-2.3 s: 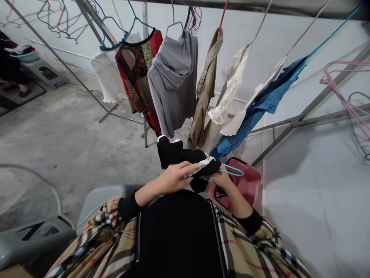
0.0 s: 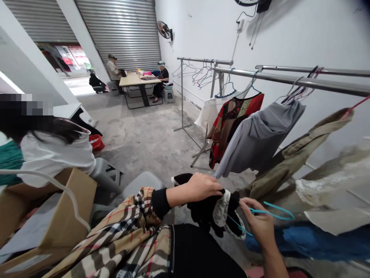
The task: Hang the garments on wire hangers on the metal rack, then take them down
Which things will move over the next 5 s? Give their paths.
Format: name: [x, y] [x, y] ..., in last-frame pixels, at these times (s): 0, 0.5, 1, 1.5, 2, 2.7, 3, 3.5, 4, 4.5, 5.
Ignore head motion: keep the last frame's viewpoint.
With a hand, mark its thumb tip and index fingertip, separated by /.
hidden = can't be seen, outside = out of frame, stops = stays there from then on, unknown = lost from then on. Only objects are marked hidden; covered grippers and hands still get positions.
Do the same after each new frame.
black top with white lace collar: [211, 207] [218, 205] [209, 201] [213, 187] [211, 187] [219, 197] [219, 196] [220, 187] [231, 193] [239, 203] [236, 205]
turquoise wire hanger: [254, 212] [272, 221] [260, 206] [241, 176] [227, 176] [228, 174] [228, 178] [222, 167] [233, 176] [230, 183] [228, 191]
left hand: [222, 195]/[217, 190] [229, 197]/[226, 191] [218, 183]/[217, 180] [207, 167]/[207, 166] [201, 169]/[202, 168] [195, 167]/[197, 167] [196, 171]/[198, 170] [199, 166]/[200, 164] [209, 166]/[210, 164] [226, 176]/[215, 182] [220, 180]/[228, 178]
right hand: [241, 202]/[240, 202] [223, 201]/[217, 200] [216, 209]/[217, 216] [226, 202]/[229, 209] [243, 195]/[242, 197] [265, 204]/[268, 202] [271, 206]/[271, 202] [236, 222]/[233, 210] [269, 209]/[265, 209] [284, 229]/[277, 220] [275, 243]/[269, 234]

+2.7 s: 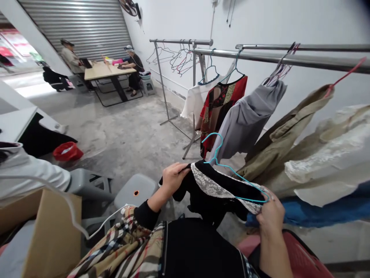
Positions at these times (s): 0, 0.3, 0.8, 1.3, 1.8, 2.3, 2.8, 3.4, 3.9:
black top with white lace collar: [217, 193] [216, 191] [216, 183] [228, 188] [238, 200] [235, 201] [232, 204] [274, 247] hidden
turquoise wire hanger: [223, 168] [223, 172] [215, 161] [228, 170] [226, 180] [225, 187] [233, 188] [273, 212] hidden
left hand: [188, 168]/[190, 167] [190, 171]/[191, 170] [192, 165]/[192, 162] [202, 164]/[203, 161] [222, 174]/[211, 180] [215, 177]/[224, 173] [219, 182]/[223, 176] [229, 188]/[232, 184] [232, 182]/[232, 175]
right hand: [259, 191]/[262, 187] [265, 191]/[264, 187] [236, 216]/[232, 203] [267, 199]/[262, 197] [284, 219]/[276, 209] [276, 231]/[269, 223] [282, 233]/[277, 224] outside unknown

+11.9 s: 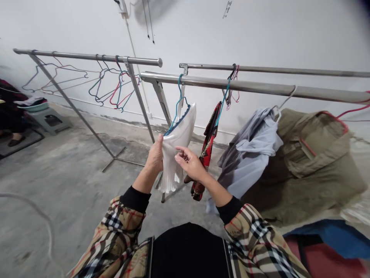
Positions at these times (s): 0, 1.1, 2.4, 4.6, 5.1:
white top with blue neckline: [175, 147] [174, 141] [272, 253] hidden hidden
red patterned top: [205, 154] [205, 154] [225, 153] [307, 277] outside
grey cowl-neck top: [249, 158] [249, 158] [249, 158] [259, 154] [256, 138]
blue wire hanger: [179, 108] [172, 119] hidden [203, 117] [203, 117]
blue wire hanger: [220, 110] [220, 110] [233, 106] [224, 118] [224, 118]
left hand: [162, 134]/[172, 139] [165, 148]/[156, 154] [233, 153]/[226, 132] [297, 172]/[290, 136] [298, 162]/[282, 149]
right hand: [175, 158]/[174, 148] [176, 159]/[174, 151] [276, 246]/[278, 244] [326, 270]/[315, 260] unknown

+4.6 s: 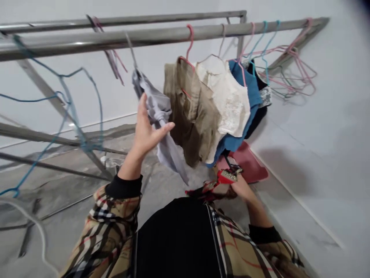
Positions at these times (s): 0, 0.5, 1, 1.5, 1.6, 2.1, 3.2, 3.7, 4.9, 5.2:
red patterned top: [220, 184] [301, 151] [238, 168] stops
grey cowl-neck top: [161, 124] [153, 109] [153, 118] [158, 130] [156, 126] [152, 131] [157, 130] [156, 128] [150, 130] [147, 130]
white wire hanger: [136, 69] [135, 69] [133, 68] [135, 68] [136, 67] [136, 86] [136, 92] [136, 94] [134, 96] [132, 96]
left hand: [172, 129]/[151, 99] [175, 119]/[162, 112] [167, 117]/[158, 116] [170, 124]/[158, 117] [168, 131]/[156, 119] [154, 140]/[152, 142] [147, 151]/[155, 143] [144, 151]/[152, 141] [139, 152]/[151, 145] [144, 153]/[154, 150]
right hand: [222, 174]/[219, 171] [322, 139]/[323, 133] [230, 154]/[228, 154] [162, 138]/[165, 141] [157, 139]/[161, 143] [155, 142]/[154, 143] [151, 138]/[152, 140] [150, 138]/[151, 142] [141, 132]/[144, 135] [141, 138]/[144, 136]

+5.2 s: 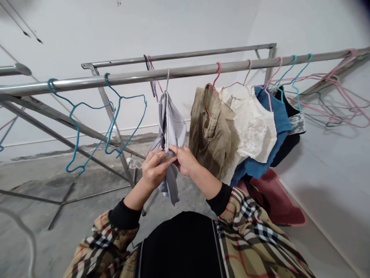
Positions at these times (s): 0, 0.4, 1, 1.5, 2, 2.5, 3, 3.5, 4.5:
grey cowl-neck top: [171, 141] [171, 142] [182, 143] [184, 148] [186, 148] [187, 147] [188, 147] [188, 146] [284, 194]
white wire hanger: [166, 112] [168, 113] [172, 114] [173, 112] [175, 113] [177, 112] [178, 112] [176, 111] hidden
left hand: [167, 160]/[175, 159] [172, 163]/[179, 163] [174, 151]/[171, 140] [174, 151]/[175, 148] [181, 150]/[183, 145] [183, 149]/[185, 143] [185, 149]/[187, 145] [180, 148]/[182, 143] unknown
right hand: [167, 146]/[169, 145] [170, 151]/[173, 146] [174, 152]/[174, 144] [180, 157]/[179, 149] [185, 157]/[180, 149] [185, 158]/[181, 148] [185, 156]/[181, 148] [183, 150]/[182, 148] [311, 167]/[307, 170]

